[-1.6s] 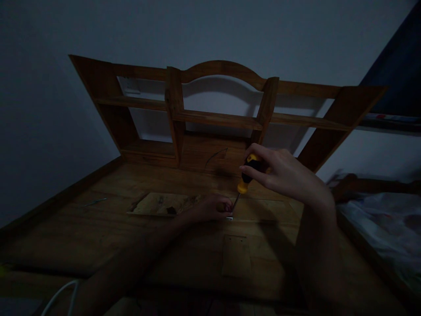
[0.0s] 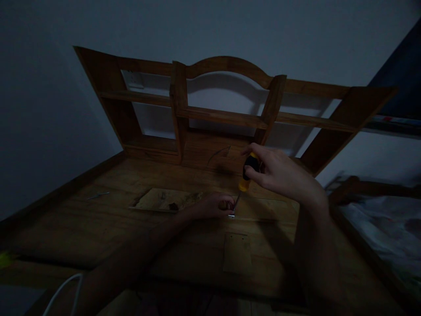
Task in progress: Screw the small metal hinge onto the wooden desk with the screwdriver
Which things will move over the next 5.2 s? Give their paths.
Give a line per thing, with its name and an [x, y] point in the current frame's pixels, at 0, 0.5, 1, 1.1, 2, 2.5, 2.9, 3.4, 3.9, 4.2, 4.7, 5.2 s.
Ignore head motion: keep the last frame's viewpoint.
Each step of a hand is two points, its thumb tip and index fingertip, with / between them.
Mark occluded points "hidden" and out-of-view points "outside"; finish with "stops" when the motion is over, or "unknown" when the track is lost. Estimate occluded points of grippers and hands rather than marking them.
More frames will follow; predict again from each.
left hand: [233, 213]/[232, 210] [234, 218]/[234, 212] [234, 219]/[236, 211] [234, 220]/[235, 211] [234, 219]/[236, 212] [234, 221]/[235, 212] [234, 220]/[235, 212] [233, 220]/[234, 212] [234, 221]/[236, 212] stops
right hand: [247, 167]/[243, 157] [248, 170]/[241, 158] [247, 170]/[240, 158] [244, 169]/[241, 161] [240, 171]/[243, 164] [238, 170]/[244, 165] [241, 170]/[243, 164] [241, 172]/[243, 166] [243, 174]/[240, 162] [242, 172]/[241, 166] [241, 171]/[243, 166] [243, 174]/[241, 166]

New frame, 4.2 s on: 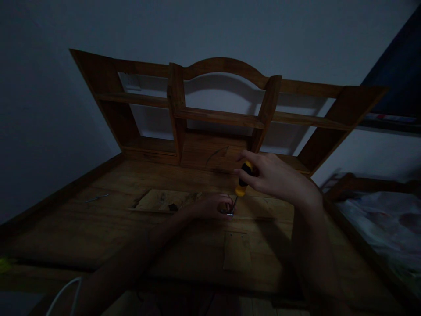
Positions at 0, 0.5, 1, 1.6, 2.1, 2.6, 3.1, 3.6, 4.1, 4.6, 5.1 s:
left hand: [231, 220]/[234, 211] [232, 220]/[234, 212] [231, 222]/[235, 212] [221, 208]/[228, 201] [225, 210]/[229, 202] [224, 211]/[230, 200] [225, 211]/[229, 200] [224, 211]/[229, 201] [225, 212]/[229, 201] [227, 210]/[229, 203] [229, 210]/[228, 208]

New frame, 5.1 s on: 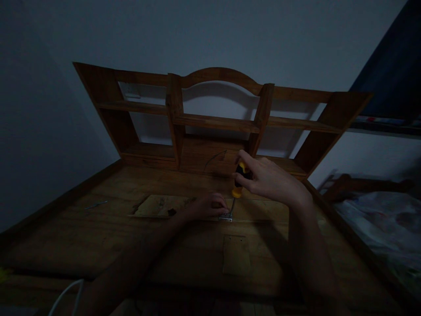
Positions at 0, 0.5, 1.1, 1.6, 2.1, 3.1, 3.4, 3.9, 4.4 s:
left hand: [228, 214]/[227, 212] [230, 222]/[225, 212] stops
right hand: [237, 175]/[237, 166] [240, 175]/[242, 170] [236, 176]/[239, 169] [239, 176]/[241, 170] [241, 179]/[235, 171] [237, 172]/[230, 161] [233, 172]/[230, 163] [236, 172]/[232, 162] [237, 171]/[233, 162]

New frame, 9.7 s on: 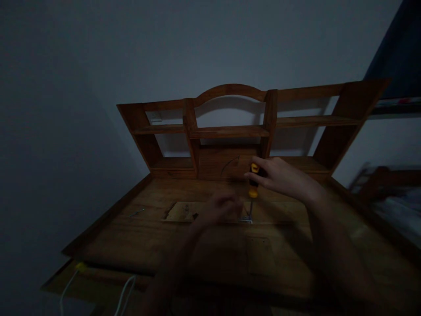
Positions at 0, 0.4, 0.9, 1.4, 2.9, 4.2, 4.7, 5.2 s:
left hand: [241, 201]/[237, 209] [251, 225]/[245, 215] stops
right hand: [248, 176]/[255, 172] [246, 177]/[246, 170] [244, 178]/[247, 169] [249, 178]/[247, 170] [244, 175]/[252, 169] stops

